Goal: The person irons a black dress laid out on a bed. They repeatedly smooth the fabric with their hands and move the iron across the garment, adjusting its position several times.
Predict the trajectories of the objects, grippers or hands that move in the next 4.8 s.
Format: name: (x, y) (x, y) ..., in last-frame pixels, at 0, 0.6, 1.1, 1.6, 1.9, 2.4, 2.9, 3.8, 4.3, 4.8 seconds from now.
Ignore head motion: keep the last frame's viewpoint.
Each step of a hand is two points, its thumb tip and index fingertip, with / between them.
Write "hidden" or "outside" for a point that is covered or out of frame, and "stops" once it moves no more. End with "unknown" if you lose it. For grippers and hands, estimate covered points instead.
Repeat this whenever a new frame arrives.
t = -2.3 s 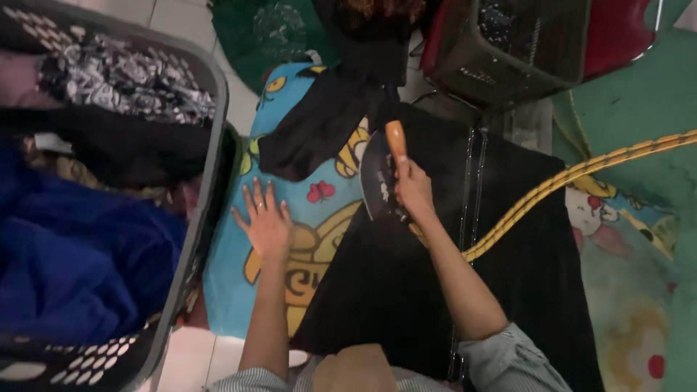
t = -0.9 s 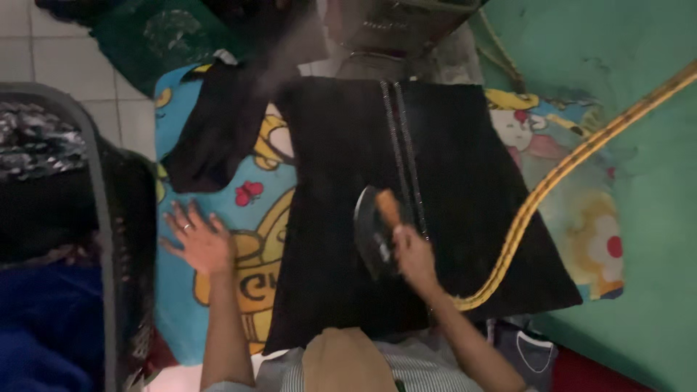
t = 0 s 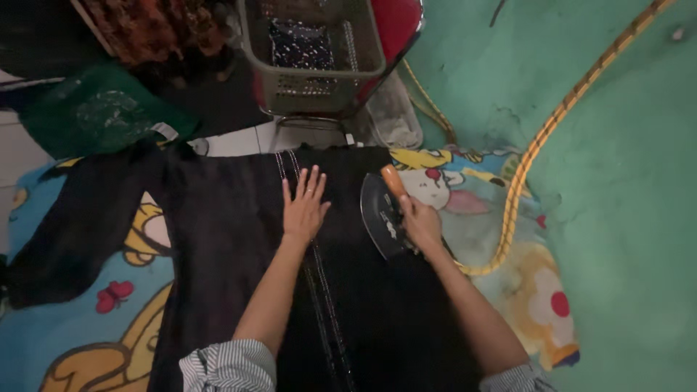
steam iron with orange handle: (387, 211) (348, 178) (342, 218) (389, 243) (354, 280) (439, 241) (372, 282) (458, 278) (412, 316) (479, 295)
left hand: (329, 203)/(320, 174) (240, 217)/(215, 200) (165, 254)/(135, 246) (163, 252)/(134, 242) (166, 249)/(136, 240) (166, 250)/(133, 241) (164, 246)/(130, 236) stops
right hand: (405, 198)/(404, 211) (360, 161)/(363, 174) (358, 201)/(364, 203) (408, 235)/(407, 245) (372, 273)/(379, 274) (460, 228)/(455, 244) (394, 274)/(400, 272) (481, 272)/(474, 286) (435, 317)/(439, 317) (501, 291)/(495, 306)

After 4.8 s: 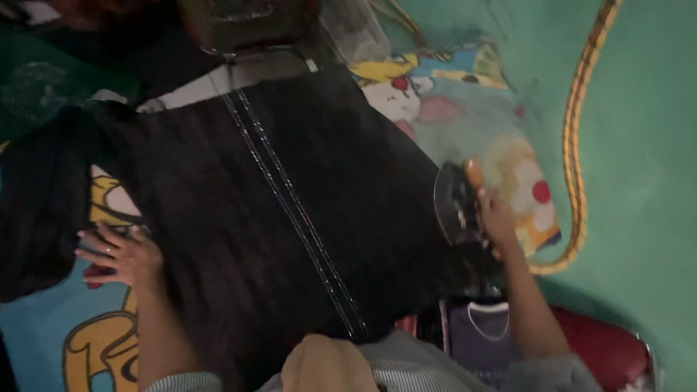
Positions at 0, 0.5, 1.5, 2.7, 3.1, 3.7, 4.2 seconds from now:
steam iron with orange handle: (462, 203) (362, 262) (174, 127) (343, 178) (414, 154) (491, 121) (494, 128)
left hand: (135, 225)/(99, 225) (133, 225)/(95, 223) (138, 240)/(112, 225) (121, 238)/(94, 223) (116, 239)/(89, 225) (120, 228)/(91, 219) (112, 172)/(107, 182)
right hand: (481, 193)/(479, 210) (379, 254)/(385, 255) (165, 104)/(183, 112) (358, 161)/(366, 160) (436, 142)/(438, 145) (486, 114)/(493, 117) (372, 119)/(382, 116)

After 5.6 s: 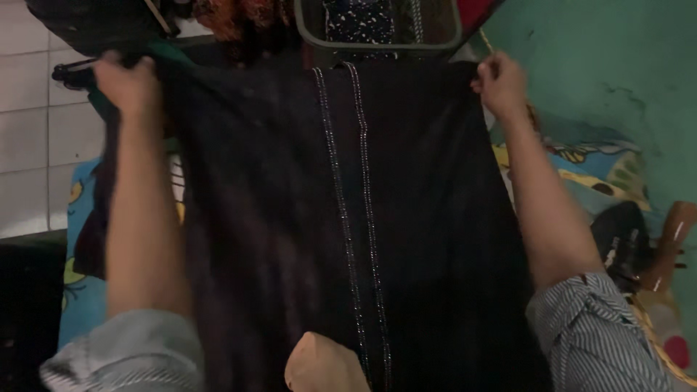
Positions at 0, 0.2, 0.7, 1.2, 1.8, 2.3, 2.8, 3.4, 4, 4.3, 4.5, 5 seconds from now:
black dress with beaded stripe: (348, 223) (358, 243) (351, 271) (375, 301) (394, 300) (410, 295) (391, 291) (369, 293) (365, 298) (363, 304) (374, 303) (368, 312)
left hand: (146, 62)/(118, 56) (197, 103)/(163, 93) (331, 204)/(326, 172) (437, 215)/(441, 197) (473, 218)/(481, 201) (463, 185)/(470, 182) (473, 304)/(485, 279) (183, 319)/(151, 313) (185, 322)/(162, 315) outside outside outside
right hand: (480, 69)/(482, 71) (441, 122)/(454, 100) (362, 282)/(366, 277) (601, 389)/(628, 386) outside outside outside outside outside outside outside outside

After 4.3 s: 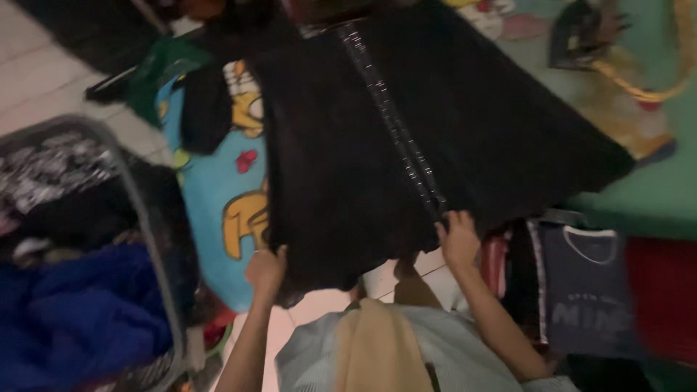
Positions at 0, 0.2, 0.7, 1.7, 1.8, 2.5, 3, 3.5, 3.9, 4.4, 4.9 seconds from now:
steam iron with orange handle: (583, 33) (583, 33) (583, 33) (583, 33) (583, 33) (583, 33) (584, 34) (363, 190) (333, 77) (329, 223) (362, 190)
black dress with beaded stripe: (403, 147) (411, 140) (409, 138) (409, 136) (403, 135) (411, 122) stops
left hand: (284, 244)/(267, 254) (285, 266)/(272, 272) (273, 284)/(266, 292) (471, 195)/(473, 169) (496, 202)/(502, 171) (501, 189)/(489, 158) (297, 189)/(272, 191) (235, 151)/(217, 143) (231, 146)/(213, 140) (220, 150)/(209, 143) (239, 167)/(222, 163)
right hand: (438, 224)/(449, 216) (440, 224)/(448, 220) (453, 223)/(464, 216) (537, 195)/(555, 184) (585, 176)/(605, 169) outside/(659, 2) outside/(597, 14) (353, 168)/(367, 165) (320, 46)/(329, 67) (315, 207)/(329, 204) (355, 164)/(363, 173)

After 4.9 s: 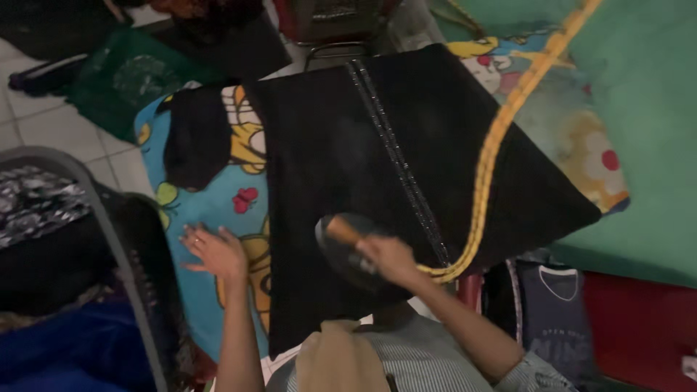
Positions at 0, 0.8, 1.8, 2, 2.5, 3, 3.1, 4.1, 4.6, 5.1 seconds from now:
steam iron with orange handle: (354, 249) (427, 162) (489, 184) (456, 208) (531, 179) (553, 152) (560, 135) (570, 101) stops
black dress with beaded stripe: (403, 180) (403, 180) (403, 180) (403, 180) (403, 180) (403, 180) (403, 180) (402, 187) (395, 185) (390, 164)
left hand: (224, 228)/(202, 222) (266, 215)/(237, 209) (273, 211)/(244, 206) (271, 213)/(242, 208) (288, 201)/(258, 197) (292, 201)/(266, 198) (293, 206)/(271, 207) (284, 219)/(263, 221) (279, 191)/(277, 195) (220, 98)/(208, 100)
right hand: (362, 241)/(365, 244) (450, 137)/(451, 146) (517, 171)/(514, 180) (477, 199)/(480, 205) (557, 167)/(552, 174) (577, 135)/(575, 143) (582, 117)/(579, 128) (501, 138)/(512, 127) (480, 107)/(482, 104) (468, 21)/(470, 14)

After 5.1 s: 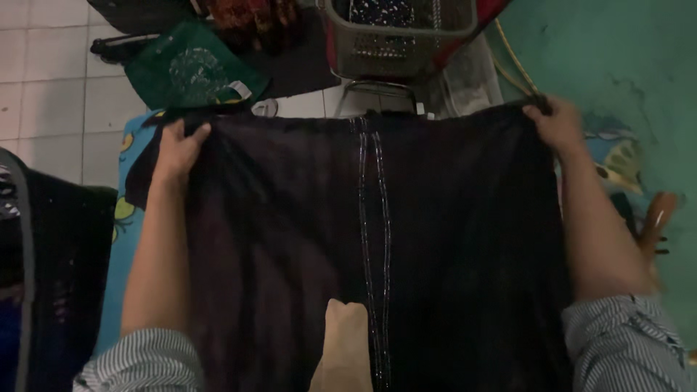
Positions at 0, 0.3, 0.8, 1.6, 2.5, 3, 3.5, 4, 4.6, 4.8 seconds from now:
steam iron with orange handle: (645, 234) (645, 234) (645, 234) (645, 234) (645, 234) (645, 234) (641, 253) (546, 274) (268, 217) (237, 194)
black dress with beaded stripe: (376, 245) (373, 229) (362, 257) (362, 258) (365, 261) (365, 248) stops
left hand: (207, 128)/(200, 125) (221, 110)/(207, 105) (158, 281)/(141, 269) (82, 387)/outside outside/(435, 385) (461, 359)/(462, 322) (369, 355)/(348, 326) (126, 313)/(93, 306) (139, 253)/(118, 234) (138, 251)/(129, 232)
right hand: (525, 110)/(532, 103) (507, 102)/(524, 88) (402, 273)/(410, 241) (335, 390)/(335, 344) (623, 357)/(641, 355) (587, 357)/(615, 348) (682, 245)/(682, 238) (568, 278)/(553, 284) (238, 207)/(252, 203) (203, 185)/(221, 189)

